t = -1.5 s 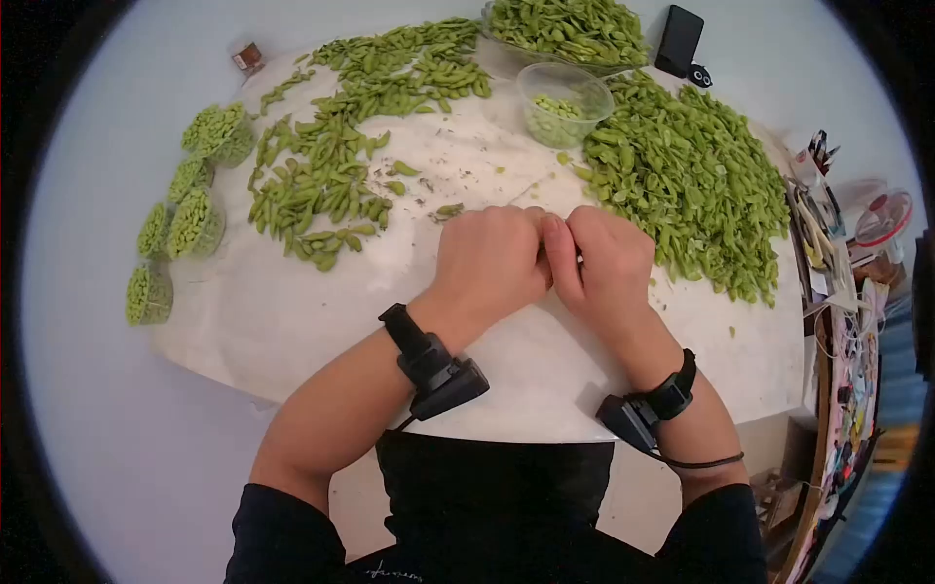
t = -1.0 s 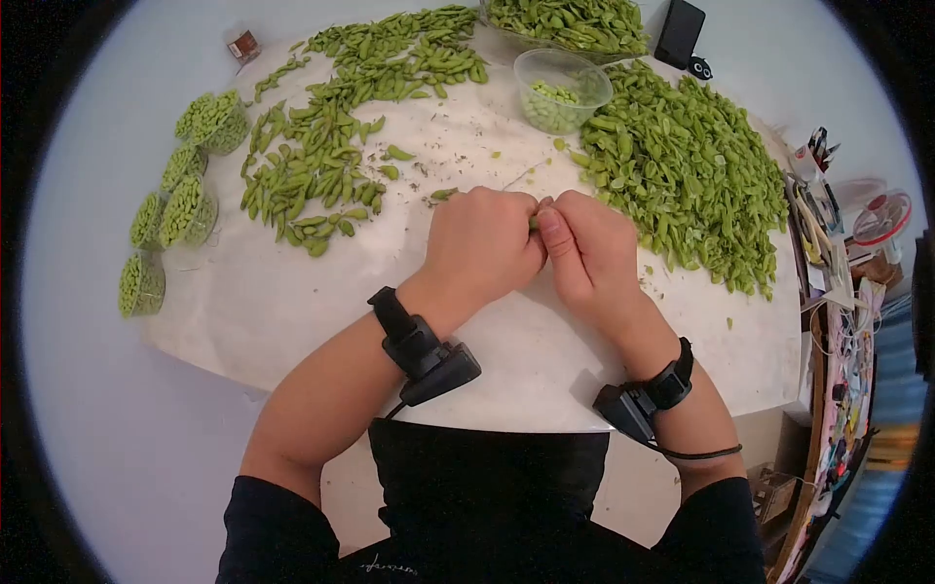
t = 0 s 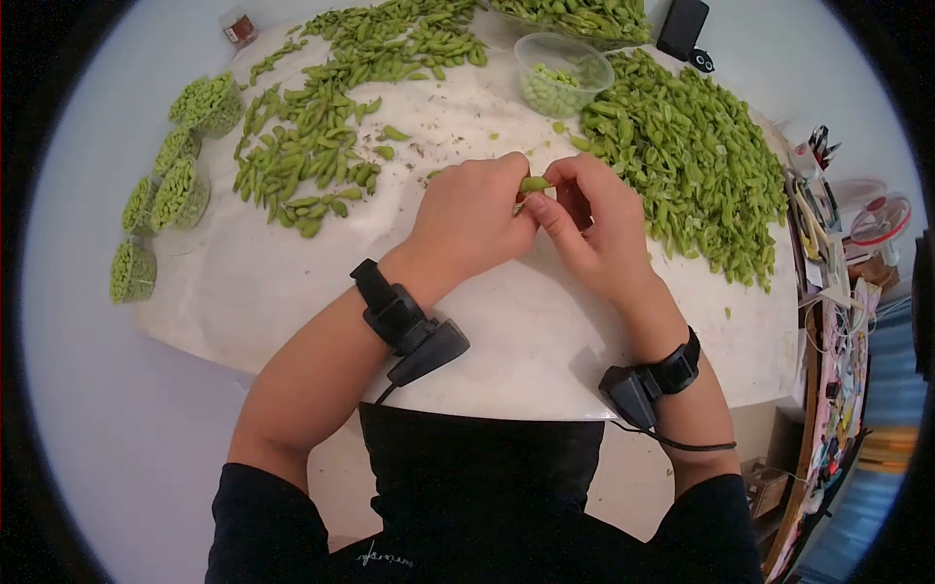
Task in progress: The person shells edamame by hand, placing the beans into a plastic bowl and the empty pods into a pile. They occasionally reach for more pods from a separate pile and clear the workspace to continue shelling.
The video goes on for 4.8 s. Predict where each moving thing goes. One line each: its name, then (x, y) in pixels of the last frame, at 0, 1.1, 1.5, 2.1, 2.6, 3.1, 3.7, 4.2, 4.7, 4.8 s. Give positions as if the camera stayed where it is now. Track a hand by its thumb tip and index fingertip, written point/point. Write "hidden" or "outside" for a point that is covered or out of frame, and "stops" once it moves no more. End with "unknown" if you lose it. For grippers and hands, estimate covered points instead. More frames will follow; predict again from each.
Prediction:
green edamame pod: (532, 185) (544, 208) (552, 207) (558, 176) (557, 166) (551, 179) (537, 186) (540, 181) (549, 164) (552, 166)
left hand: (534, 203)/(513, 195) (545, 187)/(525, 214) (552, 180)/(537, 214) (542, 179)/(536, 187) (537, 174)/(547, 156) (529, 180)/(547, 170) (519, 185)/(538, 182) (515, 183)/(534, 177) (539, 170)/(548, 161) (539, 173)/(551, 162)
right hand: (540, 196)/(551, 186) (544, 224)/(570, 230) (552, 221)/(578, 233) (553, 188)/(562, 173) (558, 180)/(559, 171) (552, 194)/(551, 177) (544, 193)/(526, 192) (555, 175)/(541, 199) (560, 168)/(533, 180) (561, 172)/(531, 185)

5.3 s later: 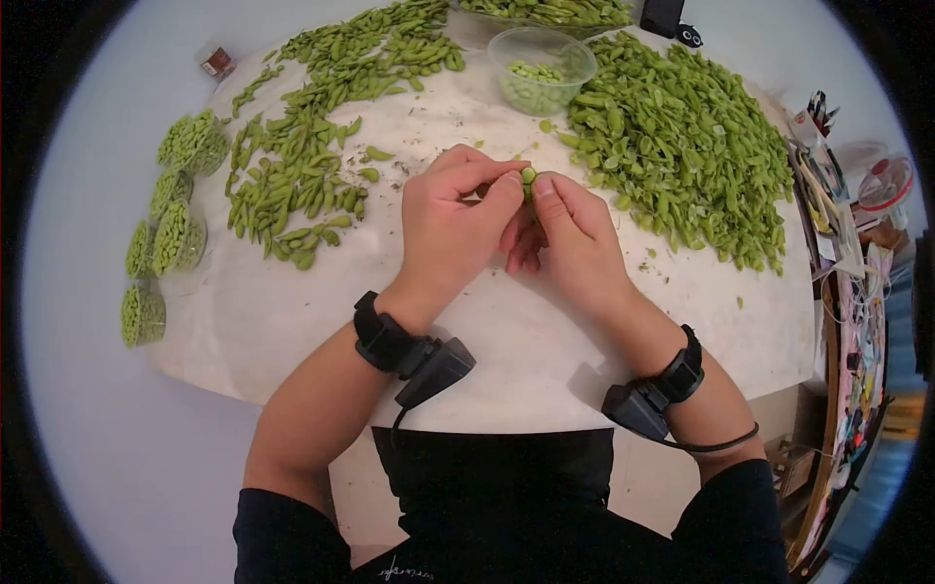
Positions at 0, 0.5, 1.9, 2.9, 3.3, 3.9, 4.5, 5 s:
green edamame pod: (527, 178) hidden (502, 155) (542, 167) (539, 172) (544, 210) (547, 185) (551, 181)
left hand: (513, 183)/(523, 175) (520, 188)/(522, 177) (494, 148)/(505, 135) (518, 179)/(521, 191) (529, 194)/(528, 199) (524, 221)/(523, 216) (533, 200)/(521, 187) (533, 180)/(528, 193)
right hand: (538, 179)/(511, 212) (531, 177)/(516, 201) (624, 142)/(613, 139) (549, 172)/(540, 176) (548, 168)/(547, 192) (544, 190)/(555, 212) (555, 171)/(566, 209) (547, 181)/(544, 190)

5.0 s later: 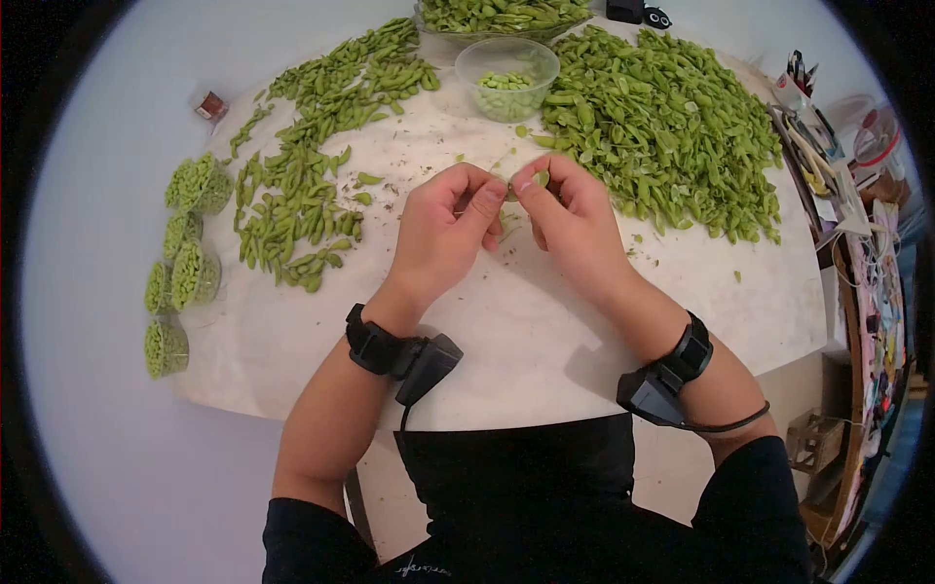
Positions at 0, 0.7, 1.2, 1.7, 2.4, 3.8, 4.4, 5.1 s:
green edamame pod: (520, 182) (512, 186) (506, 172) (495, 168) hidden hidden hidden hidden
green edamame pod: hidden hidden hidden hidden hidden (381, 129) (535, 147) (511, 171)
left hand: (502, 185)/(503, 197) (497, 187)/(501, 199) (479, 179)/(480, 185) (469, 176)/(472, 175) (414, 149)/(418, 139) (363, 142)/(385, 138) (439, 202)/(460, 183) (452, 190)/(467, 182)
right hand: (516, 183)/(516, 191) (515, 190)/(513, 192) (584, 144)/(575, 152) outside/(492, 5) (637, 102)/(654, 80) (563, 157)/(574, 126) (533, 162)/(540, 137) (516, 188)/(529, 159)

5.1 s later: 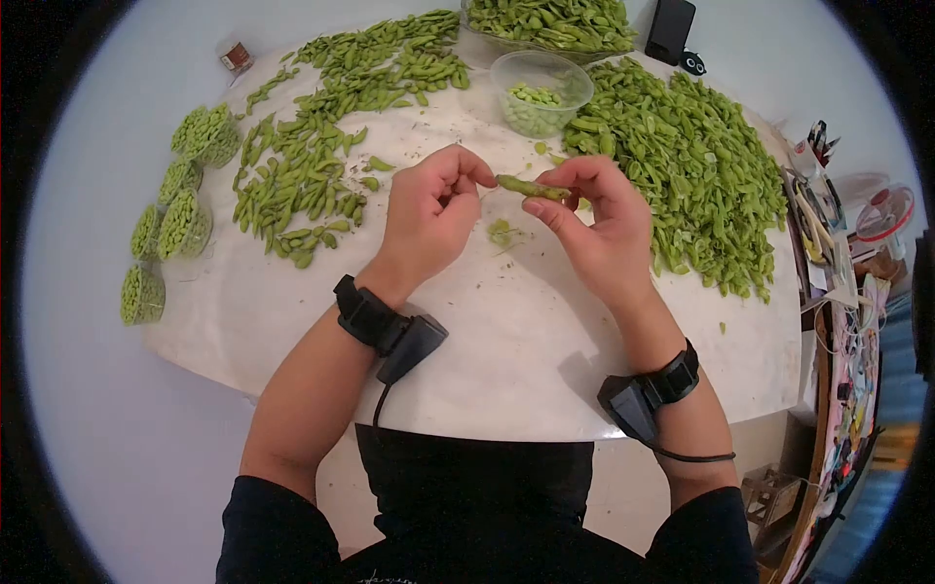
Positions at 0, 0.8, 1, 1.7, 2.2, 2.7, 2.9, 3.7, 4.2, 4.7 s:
green edamame pod: (530, 188) (521, 201) (508, 207) (519, 199) (535, 202) (517, 196) (511, 199) (508, 200) (512, 199) (501, 192)
left hand: (466, 194)/(483, 189) (470, 206)/(504, 172) (474, 206)/(501, 182) (479, 208)/(473, 164) (453, 192)/(426, 211) (488, 213)/(467, 218) (487, 217)/(470, 216) (477, 215)/(473, 216) (483, 218)/(460, 228) (483, 220)/(454, 234)
right hand: (532, 206)/(551, 180) (545, 221)/(528, 214) (539, 228)/(519, 224) (544, 216)/(521, 210) (550, 209)/(537, 195) (519, 212)/(529, 184) (516, 210)/(523, 186) (531, 195)/(523, 194) (532, 194)/(524, 198) (521, 201)/(516, 198)

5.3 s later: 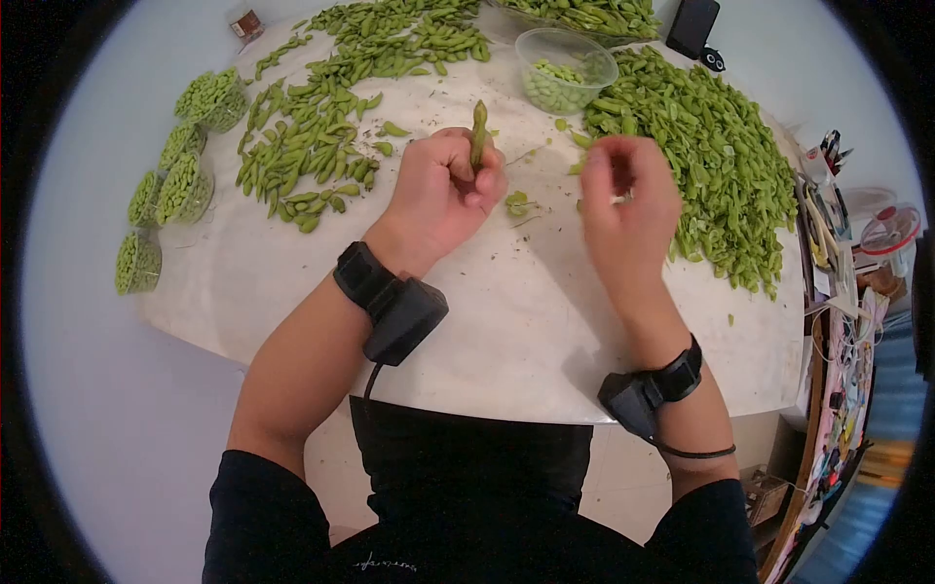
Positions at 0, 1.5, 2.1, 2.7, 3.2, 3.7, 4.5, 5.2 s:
green edamame pod: (479, 134) (556, 162) (549, 163) (547, 162) (550, 163) (555, 166) (553, 170) (549, 175)
left hand: (468, 169)/(479, 160) (497, 190)/(481, 189) (523, 158)/(530, 149) (524, 157)/(531, 152) (516, 156)/(526, 159) (517, 153)/(526, 152) (531, 146)/(539, 158) (527, 141)/(539, 158)
right hand: (590, 170)/(598, 155) (575, 152)/(540, 159) (565, 158)/(537, 162) (564, 160)/(542, 160) (566, 156)/(541, 170) (576, 148)/(535, 175) (570, 152)/(546, 185) (567, 156)/(546, 177)

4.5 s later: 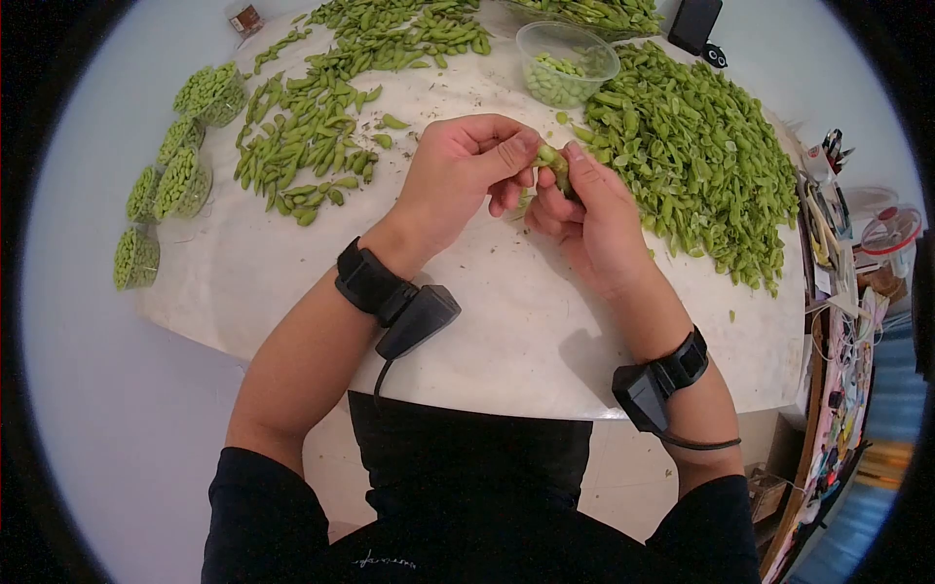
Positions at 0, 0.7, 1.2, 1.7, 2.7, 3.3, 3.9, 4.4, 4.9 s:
green edamame pod: (554, 162) (550, 167) (550, 172) (540, 176) hidden (557, 160) (544, 170) (497, 130) (534, 158)
left hand: (531, 137)/(540, 150) (528, 132)/(540, 150) (532, 140)/(541, 153) (529, 138)/(545, 156) (543, 162)/(546, 142) (547, 169)/(545, 134) (541, 145)/(552, 141) (486, 106)/(501, 103) (527, 129)/(550, 133)
right hand: (572, 144)/(546, 177) (568, 148)/(546, 169) (574, 152)/(543, 163) (562, 162)/(537, 167) (562, 149)/(548, 154) (579, 145)/(555, 150) (565, 149)/(554, 159) (597, 141)/(592, 138) (618, 140)/(630, 131)

